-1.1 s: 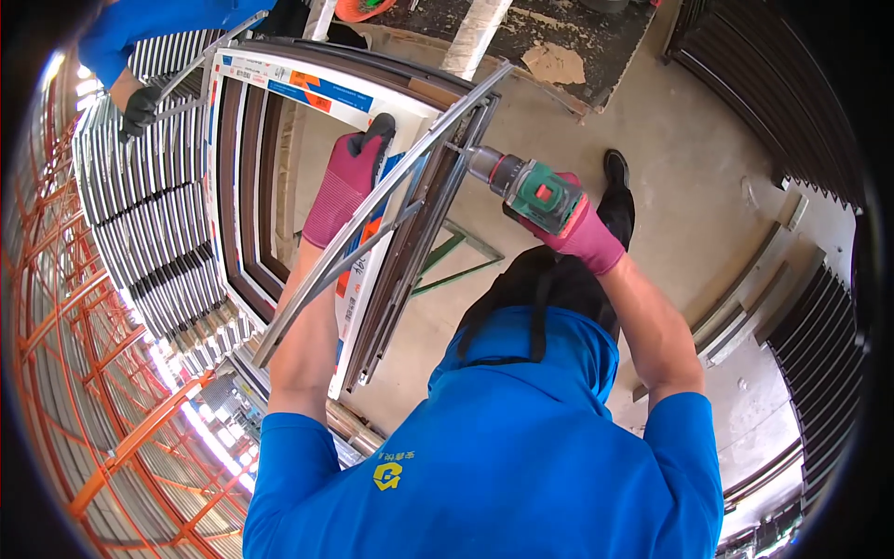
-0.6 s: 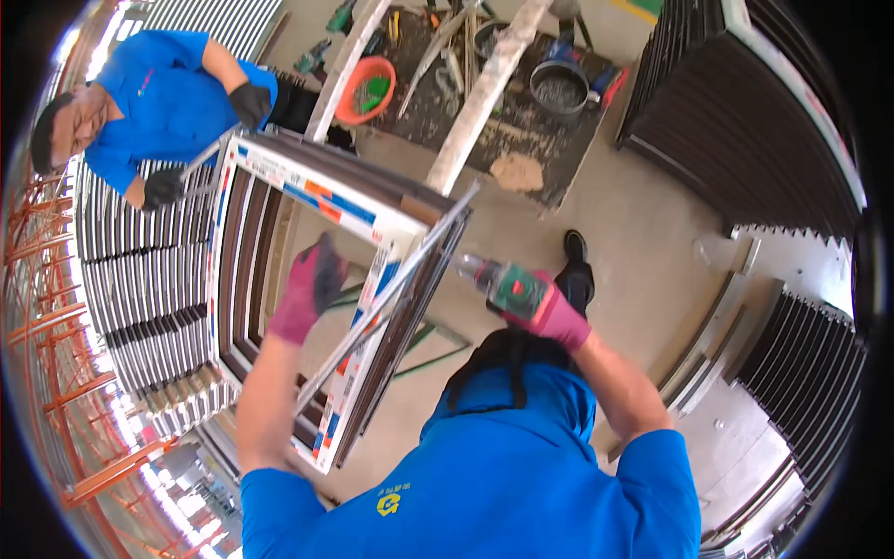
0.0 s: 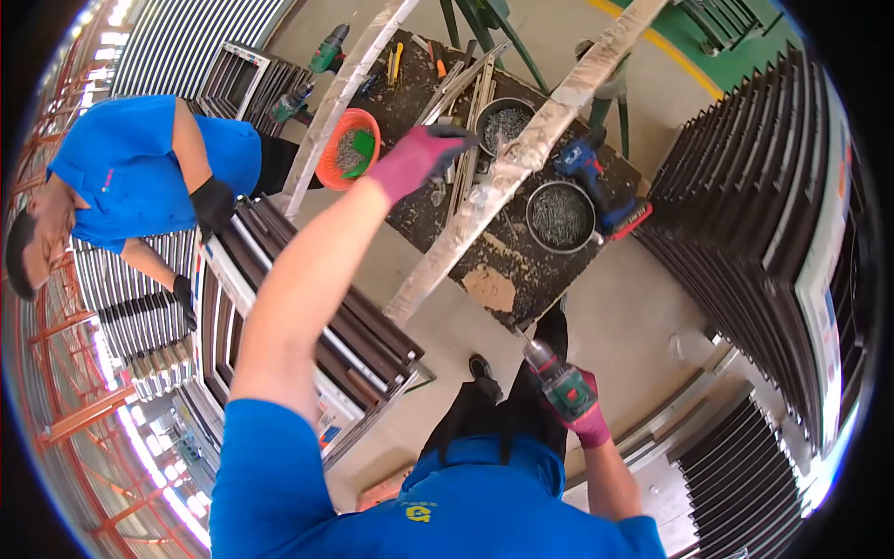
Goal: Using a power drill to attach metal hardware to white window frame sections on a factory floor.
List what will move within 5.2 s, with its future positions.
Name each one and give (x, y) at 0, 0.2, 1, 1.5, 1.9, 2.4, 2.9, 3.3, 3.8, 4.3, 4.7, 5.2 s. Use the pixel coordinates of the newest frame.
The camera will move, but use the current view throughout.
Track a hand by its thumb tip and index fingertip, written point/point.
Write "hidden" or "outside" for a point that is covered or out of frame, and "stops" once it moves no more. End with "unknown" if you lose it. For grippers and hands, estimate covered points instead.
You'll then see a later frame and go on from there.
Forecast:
green cordless drill: (562, 384) (582, 381) (598, 368) (628, 414) (540, 508) (484, 538) (487, 520) (476, 482) (441, 426) (442, 422) (440, 424) (436, 429)
small metal screw: hidden hidden hidden (536, 315) (437, 495) (411, 509) (417, 502) (405, 451) (385, 387) (385, 380) (382, 383) (379, 390)
left hand: (467, 146)/(473, 140) (499, 131)/(494, 122) (495, 107)/(488, 118) (521, 275)/(542, 287) (423, 487)/(431, 484) (402, 507)/(411, 496) (412, 498)/(417, 492) (351, 469)/(356, 461) (291, 375)/(303, 366) (325, 361)/(323, 344) (319, 364)/(317, 347) (316, 364)/(313, 347)
right hand: (543, 397)/(547, 372) (561, 393)/(565, 370) (576, 388)/(583, 370) (582, 429)/(609, 398) (506, 517)/(524, 495) (466, 539)/(468, 535) (482, 535)/(479, 521) (467, 497)/(462, 483) (426, 440)/(424, 426) (425, 439)/(423, 422) (424, 444)/(421, 429) (420, 444)/(419, 432)

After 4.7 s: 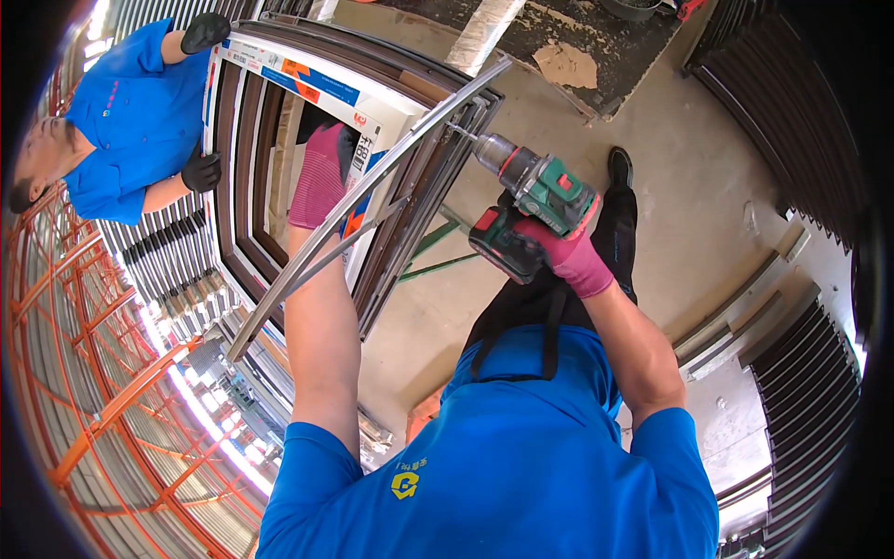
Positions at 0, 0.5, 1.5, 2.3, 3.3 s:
right hand: (517, 231)/(513, 199) (514, 223)/(513, 196) (520, 219)/(520, 192) (526, 211)/(526, 171) (539, 200)/(537, 147)

